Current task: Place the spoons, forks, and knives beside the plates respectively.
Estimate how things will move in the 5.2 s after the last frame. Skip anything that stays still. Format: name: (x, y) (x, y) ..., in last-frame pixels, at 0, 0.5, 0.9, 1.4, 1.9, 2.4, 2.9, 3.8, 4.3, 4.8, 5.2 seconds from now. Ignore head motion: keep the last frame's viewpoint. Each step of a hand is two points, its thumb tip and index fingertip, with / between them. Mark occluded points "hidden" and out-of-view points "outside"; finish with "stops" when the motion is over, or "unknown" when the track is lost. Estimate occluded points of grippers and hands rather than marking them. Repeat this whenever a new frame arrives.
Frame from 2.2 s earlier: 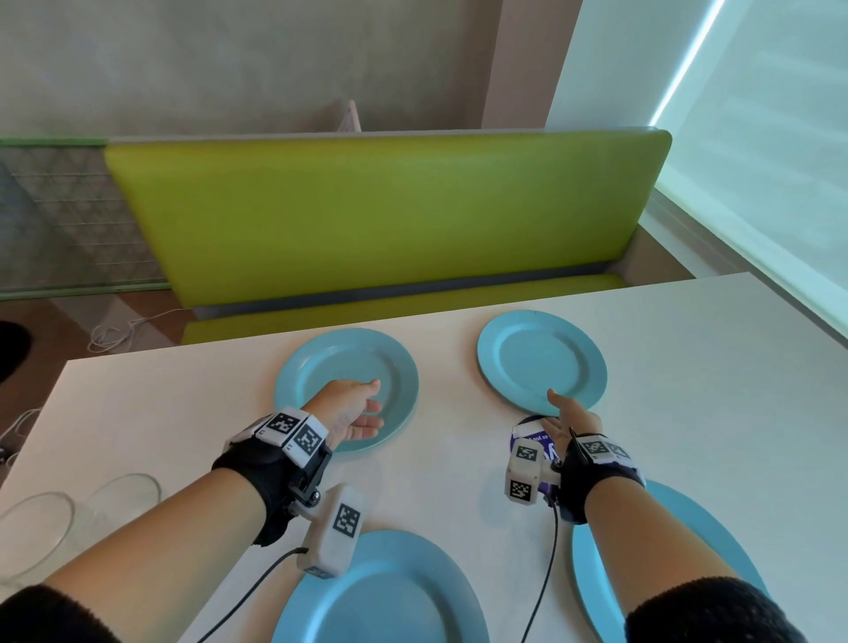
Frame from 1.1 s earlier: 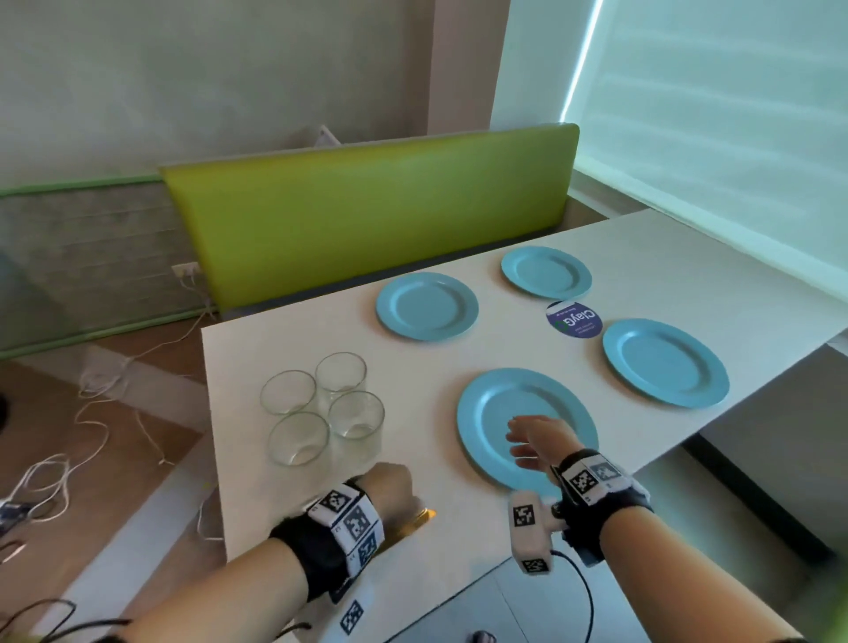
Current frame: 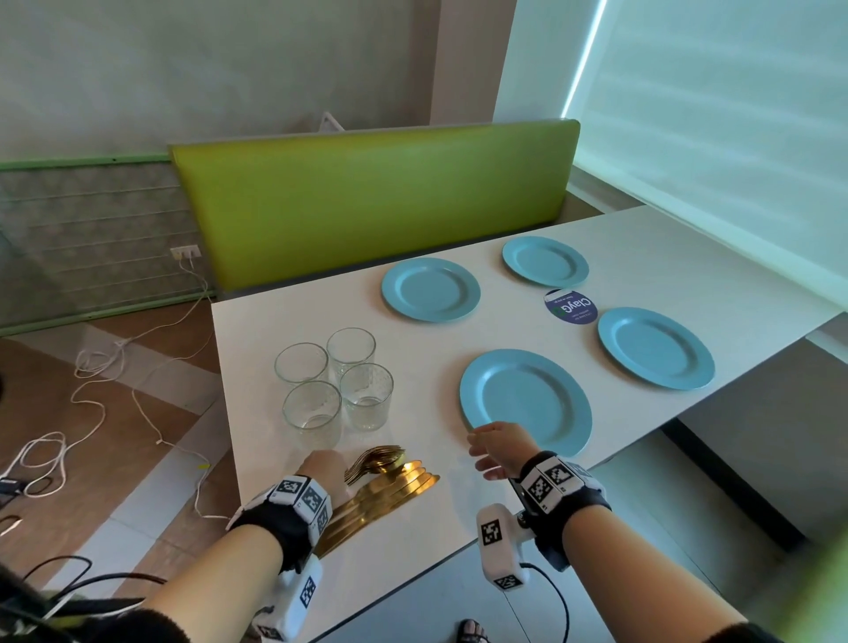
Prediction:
bunch of gold spoons and forks: (352, 475) (399, 439) (457, 422) (500, 378) (518, 339) (517, 338) (516, 332) (586, 325) (613, 298) (600, 290) (593, 290)
gold spoon: hidden hidden hidden (557, 387) (590, 369) (574, 370) (568, 368) (587, 387) stops
gold spoon: hidden hidden hidden hidden hidden hidden hidden hidden (663, 283) (691, 305) (683, 313)
left hand: (355, 477)/(338, 465) (409, 437)/(408, 448) (468, 431)/(472, 428) (511, 382)/(510, 379) (529, 347)/(530, 340) (526, 345)/(527, 338) (525, 342)/(526, 333) (594, 336)/(598, 326) (626, 307)/(627, 299) (609, 297)/(608, 288) (601, 298)/(602, 289)
right hand: (473, 438)/(470, 441) (448, 430)/(448, 434) (467, 414)/(462, 419) (551, 384)/(554, 389) (580, 372)/(586, 373) (580, 367)/(570, 375) (579, 371)/(572, 378) (595, 323)/(591, 322) (640, 299)/(646, 298) (688, 312)/(681, 319) (686, 323)/(680, 330)

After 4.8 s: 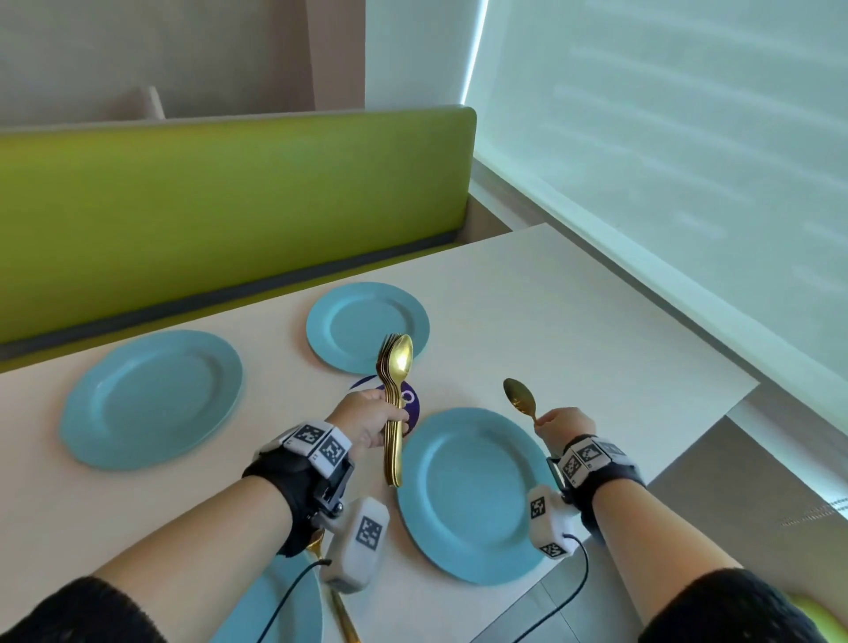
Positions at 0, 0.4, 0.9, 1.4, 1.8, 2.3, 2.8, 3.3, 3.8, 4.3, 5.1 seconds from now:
bunch of gold spoons and forks: (394, 404) (388, 400) (401, 400) (401, 407) (385, 421) (313, 419) (259, 354) (269, 355) (282, 347) (282, 350) (175, 425)
gold spoon: hidden hidden hidden hidden hidden (298, 463) (386, 327) (429, 299) (426, 304) (420, 300) (425, 308)
left hand: (404, 418)/(402, 403) (399, 413)/(398, 402) (411, 414)/(410, 400) (413, 423)/(413, 409) (394, 440)/(399, 433) (322, 446)/(329, 441) (267, 359)/(270, 355) (278, 359)/(280, 353) (288, 351)/(291, 346) (285, 358)/(292, 350) (195, 448)/(199, 451)
right hand: (539, 419)/(534, 422) (541, 428)/(537, 434) (533, 430)/(532, 442) (540, 428)/(535, 424) (426, 402)/(419, 399) (328, 431)/(326, 426) (399, 325)/(401, 328) (434, 306)/(441, 313) (428, 309)/(435, 316) (421, 294)/(427, 303) (202, 433)/(198, 429)

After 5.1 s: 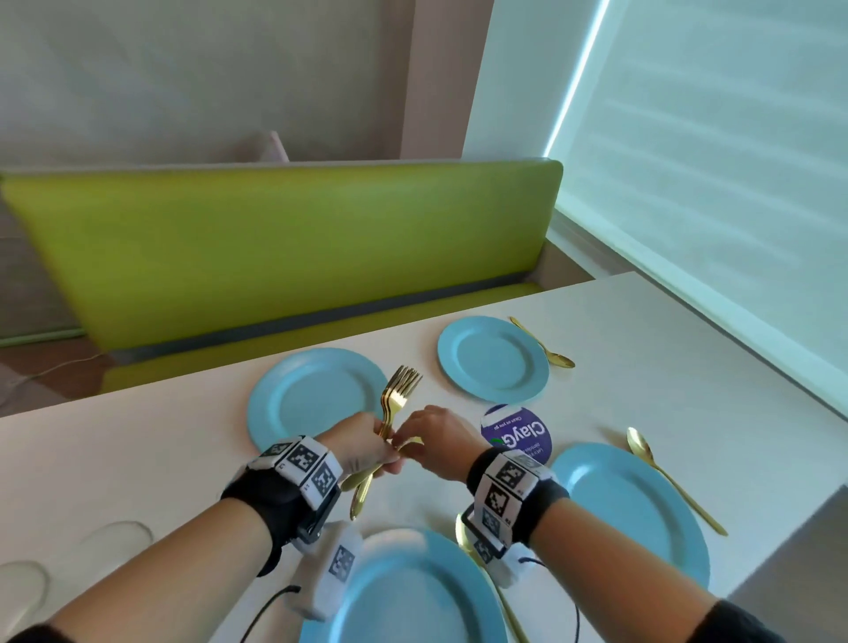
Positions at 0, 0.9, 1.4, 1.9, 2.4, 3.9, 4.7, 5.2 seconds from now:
bunch of gold spoons and forks: (383, 435) (293, 397) (313, 392) (321, 394) (321, 385) (321, 376) (325, 383) (323, 391)
gold spoon: (382, 463) (395, 381) (391, 376) (386, 374) (390, 383) stops
left hand: (401, 457)/(403, 461) (294, 395)/(304, 392) (315, 391)/(323, 387) (322, 392)/(330, 388) (339, 388)/(334, 382) (323, 373)/(332, 374) (328, 382)/(337, 383) (330, 390)/(335, 390)
right hand: (399, 444)/(389, 441) (397, 384)/(409, 387) (394, 373)/(406, 379) (390, 371)/(392, 377) (342, 367)/(340, 363) (433, 380)/(436, 386) (434, 369)/(454, 367) (407, 360)/(422, 356)

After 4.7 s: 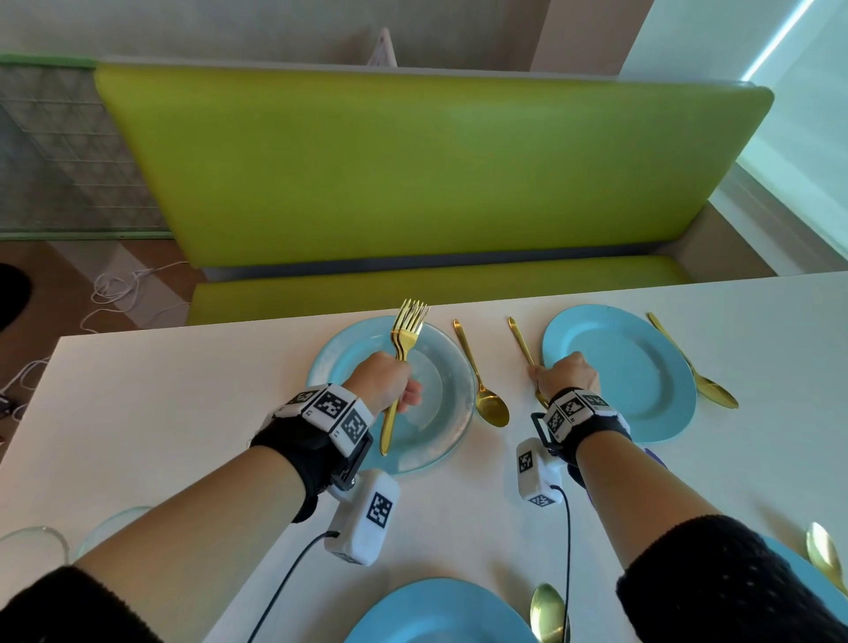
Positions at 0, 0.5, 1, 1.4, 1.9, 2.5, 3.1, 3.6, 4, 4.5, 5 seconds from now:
bunch of gold spoons and forks: (399, 373) (395, 386) (330, 446) (204, 408) (199, 386) (195, 389) (201, 393) (203, 392) (199, 390) (200, 391) (202, 407)
gold fork: hidden hidden (336, 474) (240, 439) (287, 406) (284, 415) (293, 396) (290, 389) (286, 386) (289, 382) (289, 405)
left hand: (402, 370)/(413, 377) (403, 384)/(408, 389) (351, 478)/(352, 465) (221, 399)/(232, 421) (201, 374)/(219, 379) (203, 377)/(213, 387) (204, 384)/(216, 384) (201, 387)/(219, 383) (197, 385)/(216, 382) (197, 385)/(217, 383) (203, 403)/(218, 405)
right hand: (534, 368)/(560, 370) (505, 356)/(524, 353) (364, 448)/(362, 442) (293, 423)/(292, 424) (305, 397)/(308, 417) (290, 423)/(303, 421) (300, 409)/(333, 398) (294, 398)/(311, 393) (300, 395)/(305, 398) (305, 395)/(310, 395) (253, 373)/(266, 422)

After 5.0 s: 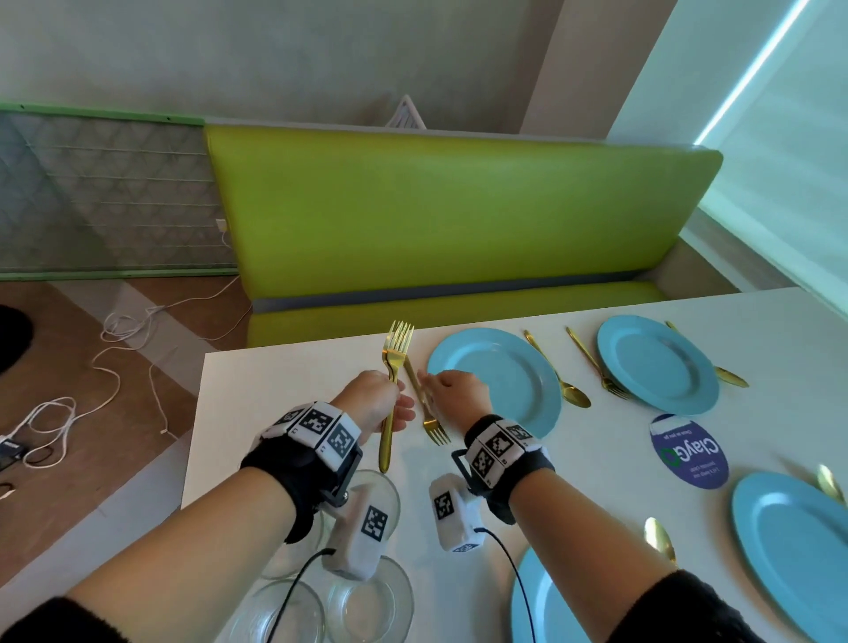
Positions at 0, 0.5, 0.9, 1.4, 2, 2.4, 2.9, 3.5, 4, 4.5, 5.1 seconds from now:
bunch of gold spoons and forks: (391, 394) (510, 462) hidden hidden hidden hidden hidden hidden hidden hidden hidden
gold fork: hidden hidden (580, 573) outside outside outside outside outside stops
gold fork: hidden hidden (529, 532) (502, 628) (487, 631) outside outside outside outside (758, 603) (726, 579)
left hand: (389, 391)/(405, 391) (516, 473)/(527, 468) (538, 540)/(543, 526) (504, 626)/(516, 616) (493, 630)/(500, 608) outside/(500, 637) outside/(490, 639) outside outside (688, 560)/(708, 579) (687, 539)/(688, 536)
right hand: (420, 368)/(431, 407) (508, 451)/(512, 471) (572, 559)/(582, 588) outside outside outside outside outside outside (754, 615)/(750, 608) (739, 599)/(734, 592)

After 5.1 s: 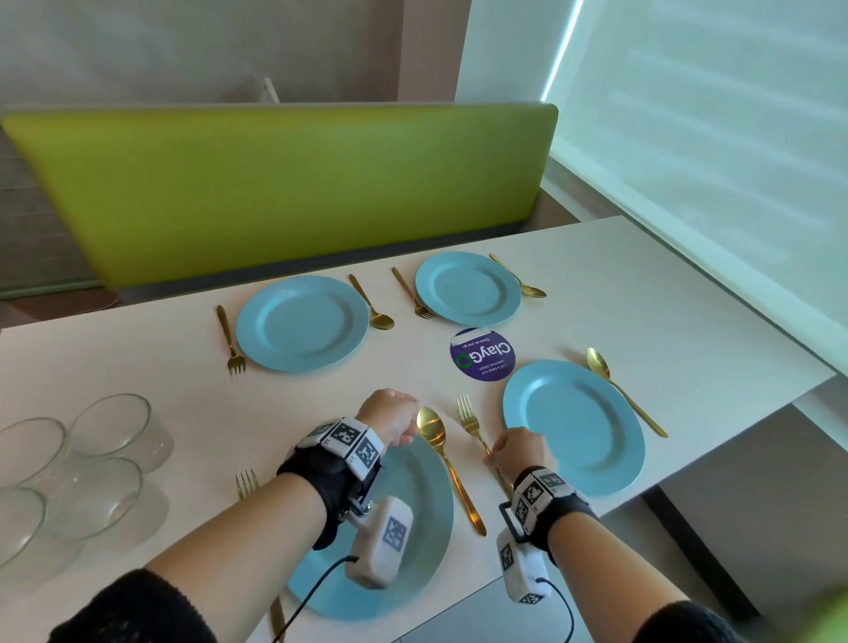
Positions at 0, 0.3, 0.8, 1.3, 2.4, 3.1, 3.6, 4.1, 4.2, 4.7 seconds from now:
gold fork: (484, 443) (490, 438) (497, 431) (486, 448) stops
bunch of gold knives: hidden hidden hidden hidden (128, 617) (157, 588) (187, 573) (176, 539) (175, 536) (173, 530)
gold knife: hidden hidden hidden hidden hidden hidden hidden (218, 588) (227, 582) (246, 563)
left hand: (417, 406)/(419, 404) (423, 406)/(426, 404) (415, 412)/(416, 416) (304, 510)/(292, 527) outside/(72, 631) (83, 639)/(107, 602) (167, 599)/(177, 598) (155, 552)/(168, 556) (157, 547)/(167, 554) (151, 553)/(158, 557)
right hand: (493, 457)/(495, 454) (497, 451)/(516, 440) (502, 445)/(526, 435) (446, 464)/(468, 466) (232, 601)/(241, 606) outside outside (228, 602)/(228, 599) (240, 596)/(242, 590) (262, 583)/(270, 574)

